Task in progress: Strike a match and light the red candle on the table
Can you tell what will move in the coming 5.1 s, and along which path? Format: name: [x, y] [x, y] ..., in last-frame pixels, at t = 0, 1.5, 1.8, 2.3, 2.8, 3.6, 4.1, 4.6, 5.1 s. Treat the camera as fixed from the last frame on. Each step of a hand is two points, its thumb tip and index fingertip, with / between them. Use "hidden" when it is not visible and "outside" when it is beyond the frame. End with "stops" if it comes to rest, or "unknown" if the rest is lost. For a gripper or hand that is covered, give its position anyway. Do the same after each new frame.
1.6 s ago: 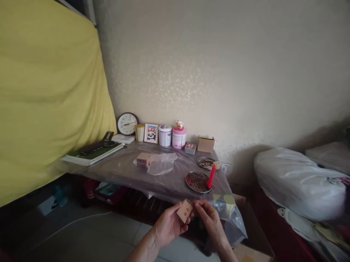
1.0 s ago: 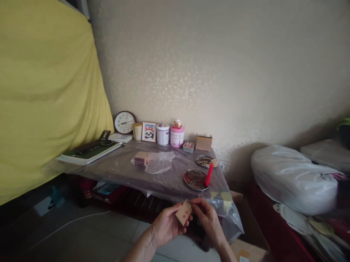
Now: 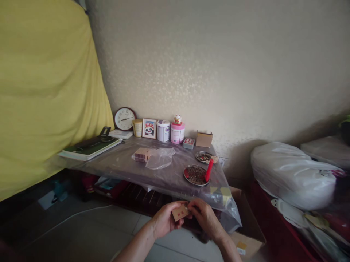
small brown matchbox: [180, 213] [183, 217] [184, 216] [183, 210] [180, 204] [186, 200] stops
wooden matchstick: hidden [187, 206] [187, 205] [193, 197] hidden hidden hidden [194, 197] [193, 196]
left hand: [181, 203]/[188, 203] [183, 210]/[190, 201] [183, 209]/[190, 201] [182, 204]/[186, 196] [179, 198]/[181, 192] [184, 202]/[185, 194] [184, 202]/[185, 194] [182, 199]/[185, 195] [184, 201]/[187, 196]
right hand: [190, 207]/[189, 212] [192, 202]/[190, 202] [191, 202]/[188, 202] [203, 196]/[202, 196] [184, 214]/[184, 196] [190, 205]/[190, 196] [192, 203]/[192, 193] [206, 194]/[205, 190] [203, 196]/[201, 192]

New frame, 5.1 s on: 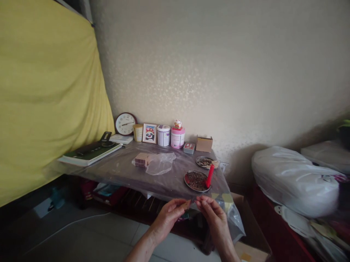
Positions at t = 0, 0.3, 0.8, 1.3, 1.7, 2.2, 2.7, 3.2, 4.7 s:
left hand: [184, 208]/[188, 202] [185, 208]/[188, 202] [186, 208]/[188, 204] [184, 206]/[185, 202] [184, 204]/[186, 200] [183, 202]/[185, 200] [183, 203]/[185, 200] [181, 203]/[183, 200] [178, 198]/[181, 197]
right hand: [204, 202]/[202, 198] [200, 205]/[199, 201] [197, 207]/[196, 204] [195, 208]/[194, 203] [195, 208]/[193, 203] [195, 207]/[192, 202] [195, 206]/[192, 202] [194, 206]/[191, 203] [199, 204]/[197, 200]

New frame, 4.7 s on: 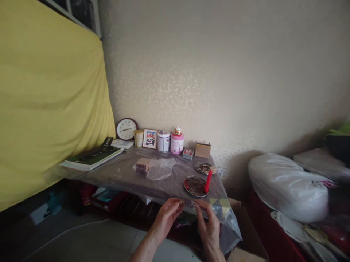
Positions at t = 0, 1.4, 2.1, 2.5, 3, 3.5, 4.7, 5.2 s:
wooden matchstick: [192, 205] [205, 199] [208, 198] [209, 194] [214, 185] [222, 174] [217, 172] [215, 172]
right hand: [198, 207]/[196, 204] [210, 204]/[208, 201] [213, 204]/[212, 202] [217, 201]/[217, 200] [223, 191]/[222, 191] [228, 178]/[227, 178] [223, 175]/[221, 176] [221, 175]/[220, 175]

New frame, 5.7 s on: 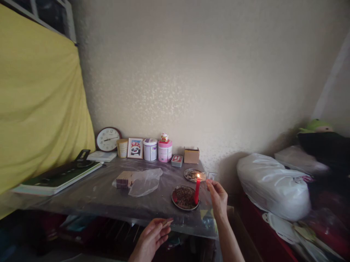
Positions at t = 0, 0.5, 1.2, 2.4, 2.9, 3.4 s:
wooden matchstick: [203, 180] [203, 180] [237, 176] [209, 184] hidden hidden
right hand: [208, 182]/[207, 182] [209, 182]/[208, 182] [238, 183]/[237, 182] [212, 186]/[211, 187] [199, 174]/[199, 176] [213, 199]/[213, 199]

